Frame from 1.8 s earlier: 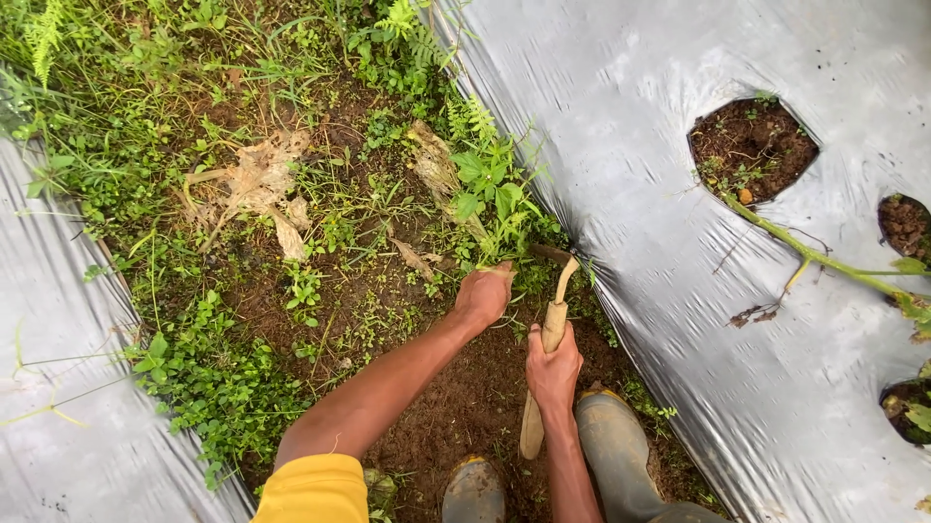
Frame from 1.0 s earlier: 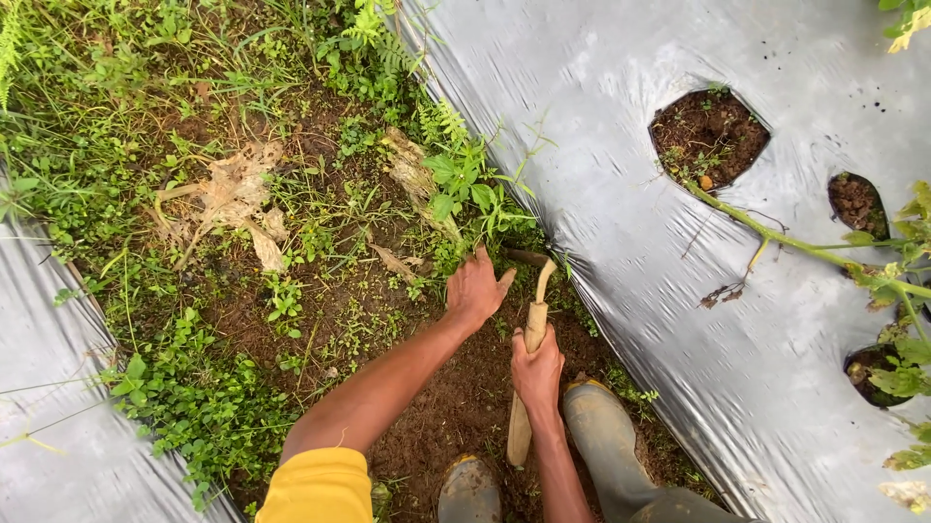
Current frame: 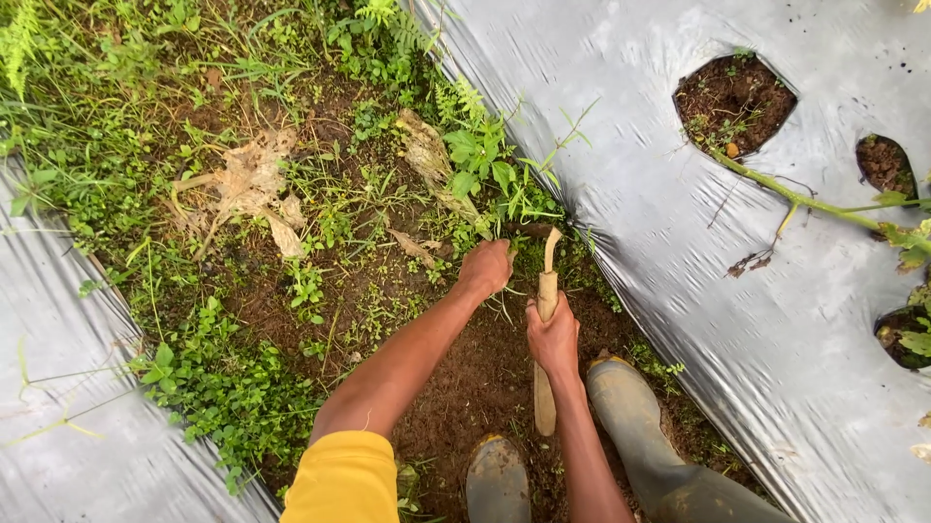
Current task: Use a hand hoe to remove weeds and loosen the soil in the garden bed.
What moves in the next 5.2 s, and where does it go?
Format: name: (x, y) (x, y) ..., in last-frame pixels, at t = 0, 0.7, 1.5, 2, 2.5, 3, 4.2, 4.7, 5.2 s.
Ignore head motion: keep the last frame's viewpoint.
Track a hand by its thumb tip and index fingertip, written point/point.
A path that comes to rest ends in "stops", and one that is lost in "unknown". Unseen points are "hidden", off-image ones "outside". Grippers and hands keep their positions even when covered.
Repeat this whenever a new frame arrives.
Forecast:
hand hoe with wooden handle: (547, 292) (543, 284) (560, 300) (573, 302) (558, 293) (559, 299) (556, 295) (565, 300) (552, 303)
left hand: (509, 266)/(505, 251) (507, 267)/(504, 253) (509, 256)/(497, 252) (506, 260)/(494, 254) (508, 259)/(493, 253) (504, 263)/(495, 259) (503, 280)/(501, 283) (499, 281)/(499, 284) (503, 269)/(496, 262)
right hand: (531, 304)/(542, 304) (523, 297)/(530, 305) (535, 316)/(542, 327) (550, 314)/(560, 330) (535, 311)/(541, 314) (540, 320)/(550, 329) (532, 313)/(543, 321) (541, 311)/(551, 316) (530, 325)/(533, 326)

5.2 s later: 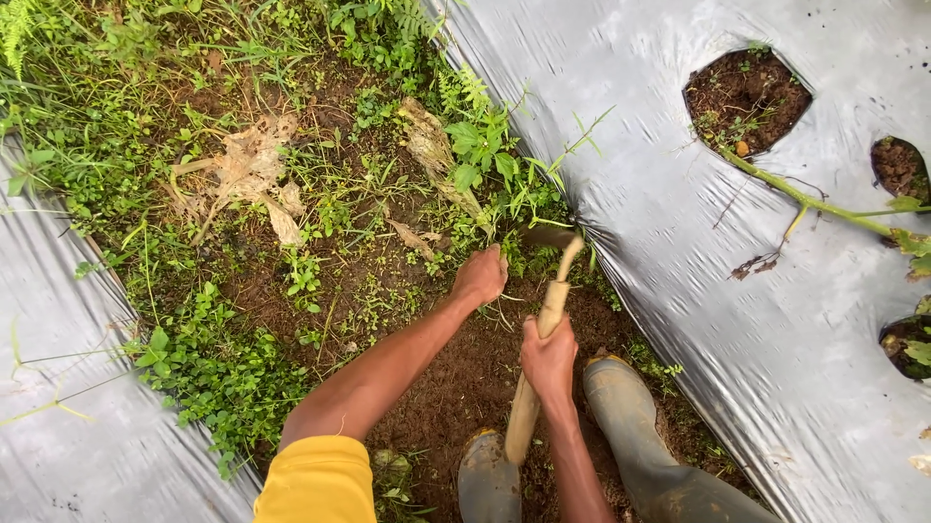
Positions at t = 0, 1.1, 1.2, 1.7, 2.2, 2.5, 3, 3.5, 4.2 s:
hand hoe with wooden handle: (553, 301) (603, 311) (601, 309) (594, 308) (603, 309) (603, 309) (602, 306) (607, 307) (583, 303)
left hand: (505, 265)/(498, 258) (549, 261)/(532, 244) (537, 268)/(525, 256) (504, 277)/(509, 261) (508, 275)/(490, 252) (510, 279)/(502, 262) (499, 288)/(502, 280) (550, 264)/(520, 246) (516, 264)/(508, 241)
right hand: (530, 322)/(533, 323) (572, 328)/(578, 335) (573, 328)/(583, 335) (565, 327)/(573, 335) (571, 322)/(574, 330) (571, 323)/(575, 332) (572, 322)/(574, 331) (575, 322)/(577, 331) (556, 318)/(559, 327)

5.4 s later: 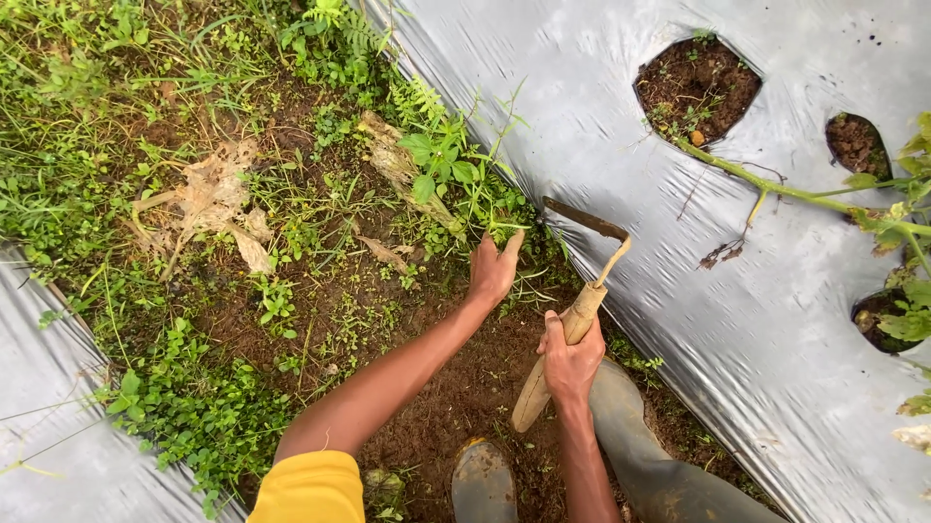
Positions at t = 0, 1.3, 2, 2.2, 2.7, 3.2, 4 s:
hand hoe with wooden handle: (585, 305) (601, 317) (598, 322) (591, 317) (586, 299) (577, 290) (551, 268)
bunch of green grassy weeds: (490, 208) (507, 211) (489, 225) (478, 216) (511, 209) (486, 211) (472, 189)
left hand: (523, 233)/(492, 239) (548, 244)/(518, 256) (505, 271)/(484, 279) (497, 241)/(477, 256) (529, 239)/(522, 253) (506, 236)/(492, 249) (485, 211)/(480, 232)
right hand: (553, 313)/(556, 321) (568, 328)/(572, 335) (565, 332)/(568, 340) (559, 326)/(563, 334) (555, 311)/(558, 320) (546, 302)/(551, 312) (529, 284)/(535, 297)

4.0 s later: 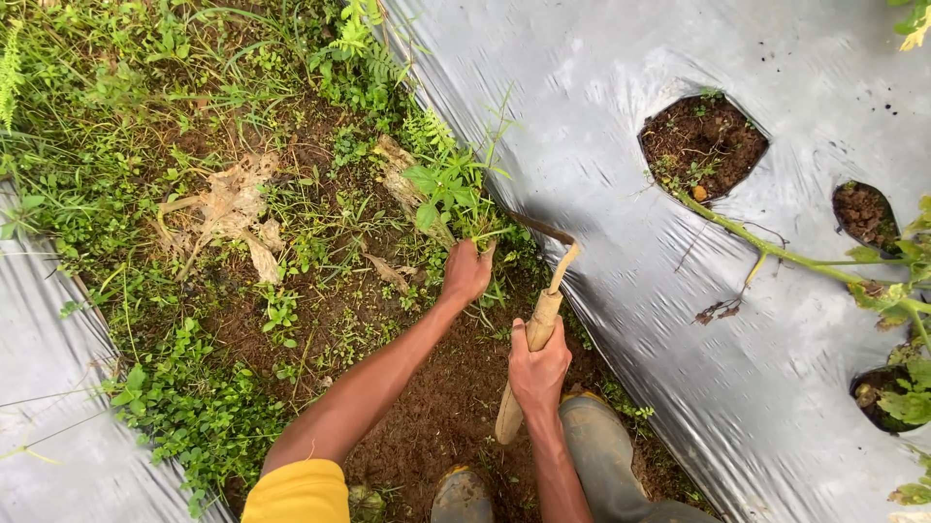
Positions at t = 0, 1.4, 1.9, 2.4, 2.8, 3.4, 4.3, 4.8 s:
hand hoe with wooden handle: (545, 309) (556, 307) (539, 306) (527, 305) (534, 308) (523, 309) (513, 308) (506, 307)
bunch of green grassy weeds: (479, 221) (488, 213) (484, 214) (472, 225) (474, 241) (435, 304) (448, 251) (448, 264)
left hand: (491, 242)/(484, 261) (516, 235)/(486, 238) (501, 234)/(491, 264) (493, 243)/(484, 274) (494, 261)/(482, 292) (443, 336)/(427, 352) (473, 283)/(469, 253) (453, 279)/(464, 269)
right hand: (522, 323)/(526, 337) (526, 319)/(531, 328) (512, 320)/(517, 329) (506, 325)/(513, 329) (509, 322)/(511, 331) (500, 324)/(502, 331) (486, 323)/(492, 329) (485, 320)/(489, 324)

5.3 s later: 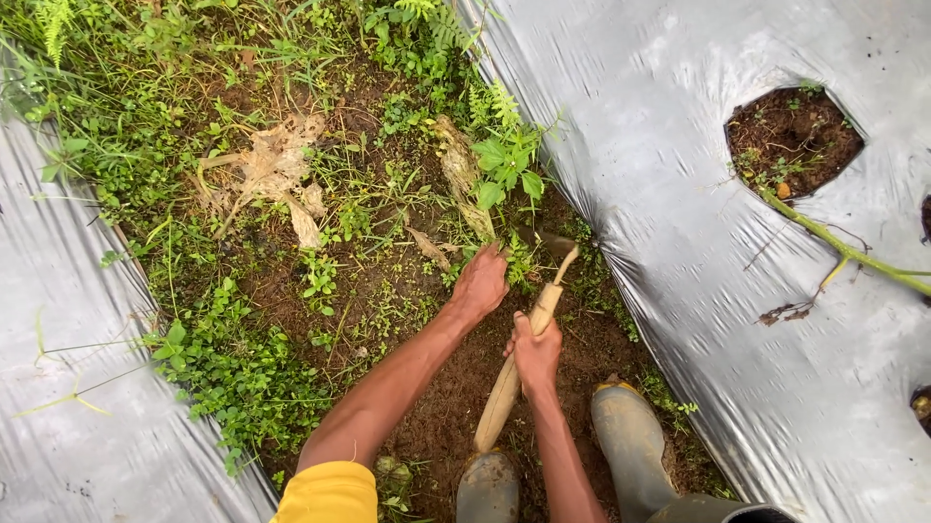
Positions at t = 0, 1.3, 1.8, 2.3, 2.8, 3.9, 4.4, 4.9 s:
hand hoe with wooden handle: (543, 307) (546, 323) (549, 332) (506, 365) (536, 353) (562, 332) (545, 336) (525, 361)
long wilted yellowish leaf: (461, 173) (476, 195) (408, 281) (365, 432) (361, 399) stops
bunch of green grassy weeds: (506, 259) (468, 256) (372, 371) outside outside stops
left hand: (513, 281)/(506, 259) (491, 280)/(465, 267) (398, 394)/(369, 386) outside (301, 458)/(268, 450) (503, 306)/(484, 288) (499, 312)/(491, 309) (493, 322)/(487, 316)
right hand: (519, 317)/(519, 322) (515, 325)/(520, 332) (521, 328)/(529, 334) (476, 369)/(485, 372) (508, 356)/(517, 356) (531, 332)/(535, 342) (517, 338)/(519, 347) (498, 362)/(501, 371)

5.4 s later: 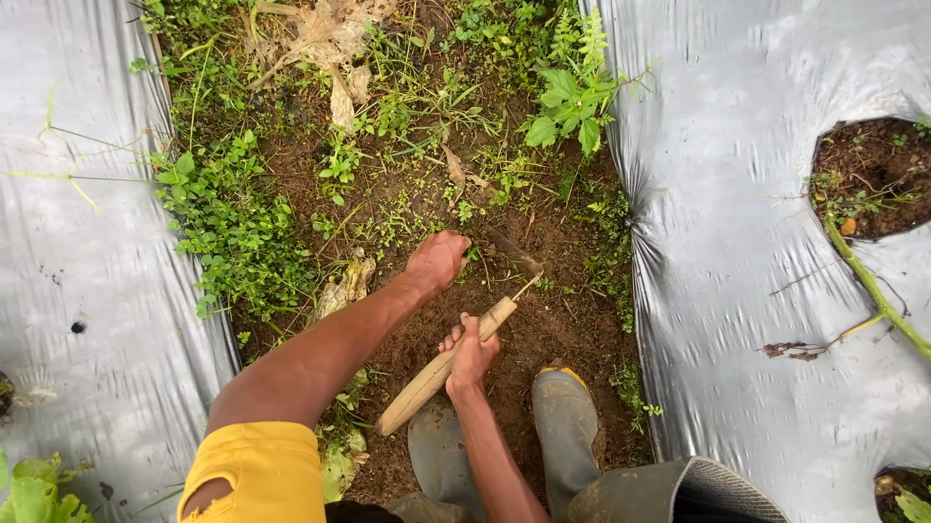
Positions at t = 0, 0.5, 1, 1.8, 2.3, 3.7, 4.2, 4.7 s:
hand hoe with wooden handle: (490, 320) (467, 332) (546, 322) (476, 316) (487, 300) (511, 293) (498, 296) (480, 309)
left hand: (462, 274)/(461, 276) (460, 267)/(462, 231) (469, 294)/(486, 271) (383, 316)/(388, 308) (361, 417)/(339, 414) (343, 374)/(347, 369) (407, 293)/(416, 265) (396, 259)/(400, 236)
right hand: (463, 314)/(466, 323) (437, 326)/(440, 336) (516, 310)/(518, 321) (449, 309)/(451, 319) (460, 303)/(466, 320) (487, 282)/(485, 296) (476, 281)/(473, 296) (462, 293)/(459, 309)

